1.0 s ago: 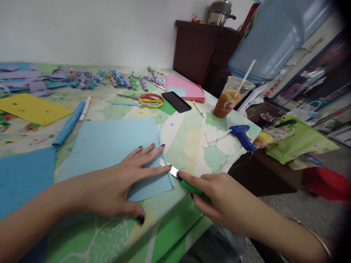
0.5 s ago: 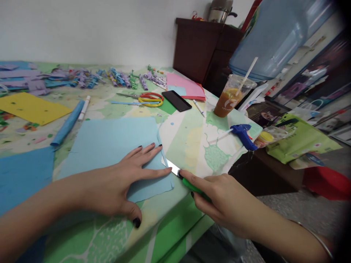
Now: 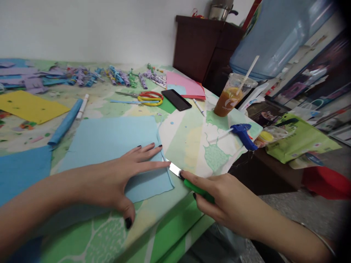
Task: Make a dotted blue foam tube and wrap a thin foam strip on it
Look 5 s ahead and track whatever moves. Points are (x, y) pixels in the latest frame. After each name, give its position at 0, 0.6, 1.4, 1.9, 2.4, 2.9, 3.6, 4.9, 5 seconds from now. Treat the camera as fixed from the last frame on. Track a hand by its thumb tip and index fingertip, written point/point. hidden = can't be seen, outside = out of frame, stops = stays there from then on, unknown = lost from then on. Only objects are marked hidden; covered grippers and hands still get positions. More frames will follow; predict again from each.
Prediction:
green utility knife: (195, 188) (193, 188) (192, 185) (191, 184) (192, 180) (207, 128) (211, 135) stops
white pen: (83, 107) (83, 107) (83, 107) (83, 107) (83, 107) (83, 107) (83, 107) (76, 99) (87, 93)
thin light blue foam strip: (162, 150) (162, 150) (162, 150) (162, 150) (162, 150) (161, 152) (129, 132) (86, 123) (88, 123)
left hand: (137, 221)/(165, 163) (136, 219)/(166, 172) (135, 222)/(167, 172) (137, 222)/(167, 172) (137, 221)/(167, 172) (161, 176)/(171, 156) (123, 137)/(128, 143) (81, 130)/(89, 137) (80, 130)/(92, 139)
right hand: (197, 196)/(179, 172) (194, 196)/(179, 172) (190, 189)/(177, 166) (189, 187)/(177, 164) (190, 182)/(177, 161) (203, 131)/(204, 128) (136, 98)/(140, 106) (71, 102)/(79, 98) (90, 102)/(95, 103)

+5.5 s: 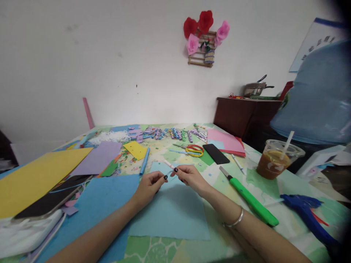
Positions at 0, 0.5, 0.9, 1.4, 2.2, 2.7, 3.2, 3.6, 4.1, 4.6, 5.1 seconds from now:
white pen: (173, 169) (172, 189) (170, 191) (176, 173) (181, 167) (172, 183) (172, 196) (171, 191) (179, 180) (178, 186) (174, 188)
thin light blue foam strip: (168, 174) (165, 178) (167, 184) (171, 182) (162, 200) (170, 193) (168, 193) (171, 195) (168, 182) (165, 179) (161, 175)
left hand: (167, 178)/(166, 184) (164, 177)/(167, 176) (165, 181)/(169, 175) (169, 189)/(167, 161) (165, 189)/(171, 180) (161, 177)/(162, 167) (159, 173)/(158, 163) (158, 173)/(159, 163) (166, 183)/(165, 162) (167, 187)/(174, 178) (165, 189)/(172, 186)
right hand: (174, 168)/(173, 176) (170, 188)/(172, 200) (170, 190)/(172, 196) (177, 173)/(177, 181) (181, 167)/(182, 176) (172, 183)/(167, 181) (172, 194)/(172, 186) (176, 195)/(162, 192) (173, 190)/(168, 185) (174, 196)/(169, 194) (172, 192)/(166, 188)

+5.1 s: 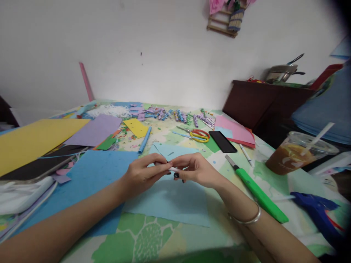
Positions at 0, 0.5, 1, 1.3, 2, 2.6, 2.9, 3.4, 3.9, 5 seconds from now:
white pen: (177, 170) (175, 169) (172, 167) (170, 166) (166, 161) (168, 150) (170, 148) (176, 149) (185, 160) (183, 157)
thin light blue foam strip: (162, 155) (162, 155) (161, 155) (162, 155) (165, 165) (163, 160) (163, 161) (168, 159) (171, 164) (170, 162)
left hand: (166, 170)/(174, 167) (167, 169)/(172, 167) (169, 167)/(171, 166) (169, 166)/(168, 168) (168, 163)/(170, 163) (161, 152)/(162, 150) (161, 151)/(162, 149) (162, 152)/(164, 151) (171, 161)/(173, 158) (170, 158)/(170, 162)
right hand: (174, 174)/(167, 169) (175, 174)/(167, 164) (175, 169)/(167, 154) (176, 169)/(166, 155) (175, 170)/(164, 160) (173, 177)/(162, 174) (169, 186)/(156, 178) (177, 166)/(172, 162) (170, 165)/(172, 164) (174, 163)/(172, 163)

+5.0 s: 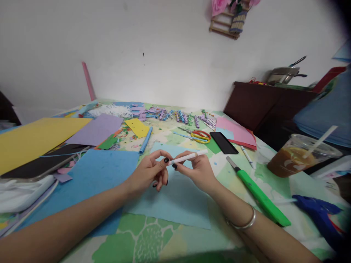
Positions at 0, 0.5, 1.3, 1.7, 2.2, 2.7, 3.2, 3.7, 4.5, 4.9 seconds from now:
thin light blue foam strip: (172, 163) (171, 165) (173, 167) (173, 167) (176, 164) (174, 166) (176, 167) stops
left hand: (172, 159)/(172, 162) (170, 168)/(176, 161) (177, 171)/(174, 168) (176, 166)/(173, 173) (174, 172)/(177, 167) (173, 169)/(177, 170) (178, 178)/(180, 181) (173, 174)/(176, 167) (179, 187)/(181, 183) (180, 184)/(178, 182)
right hand: (175, 164)/(174, 164) (174, 165)/(174, 166) (175, 164)/(176, 171) (174, 165)/(176, 168) (173, 165)/(176, 170) (175, 166)/(178, 168) (174, 169)/(180, 172) (174, 166)/(176, 170) (172, 172)/(172, 166) (172, 171)/(175, 171)

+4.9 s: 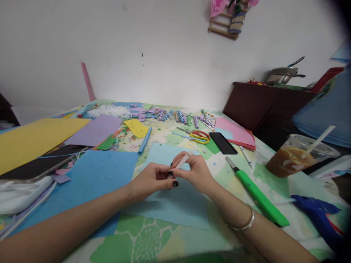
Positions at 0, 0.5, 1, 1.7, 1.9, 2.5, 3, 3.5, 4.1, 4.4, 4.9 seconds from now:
white pen: (182, 162) (181, 163) (176, 162) (176, 162) (176, 161) (174, 163) (175, 160) (173, 160) (174, 156) (174, 161) (174, 166)
left hand: (179, 184)/(177, 182) (174, 175)/(171, 176) (171, 173)/(169, 176) (175, 174)/(172, 175) (174, 172)/(174, 175) (176, 176)/(174, 173) (176, 172)/(177, 178) (172, 175)/(170, 169) (174, 172)/(175, 171) (175, 180)/(178, 178) (177, 207)/(186, 189)
right hand: (170, 171)/(174, 171) (167, 169)/(174, 170) (168, 166)/(170, 170) (173, 171)/(171, 170) (174, 171)/(172, 170) (172, 167)/(174, 168) (173, 168)/(176, 168) (172, 167)/(174, 168) (173, 167)/(175, 168) (171, 170)/(179, 172) (163, 180)/(170, 174)

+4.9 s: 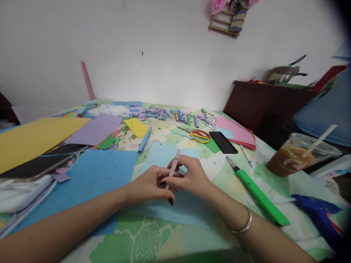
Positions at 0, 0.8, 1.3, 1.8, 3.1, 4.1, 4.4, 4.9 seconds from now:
white pen: (174, 165) (185, 161) (180, 159) (179, 158) (180, 159) stops
thin light blue foam strip: (172, 171) (181, 165) (175, 165) (174, 164) (175, 166) (173, 168) (173, 170) (176, 166)
left hand: (177, 206)/(185, 188) (182, 178)/(184, 174) (178, 170)/(181, 175) (178, 167)/(176, 177) (177, 174)/(179, 171) (175, 173)/(176, 180) (171, 175)/(168, 185) (173, 170)/(177, 175)
right hand: (163, 179)/(170, 173) (167, 167)/(165, 161) (178, 161)/(174, 156) (176, 160)/(177, 160) (178, 161)/(178, 159) (172, 165)/(178, 165) (168, 169)/(176, 168) (175, 165)/(179, 164)

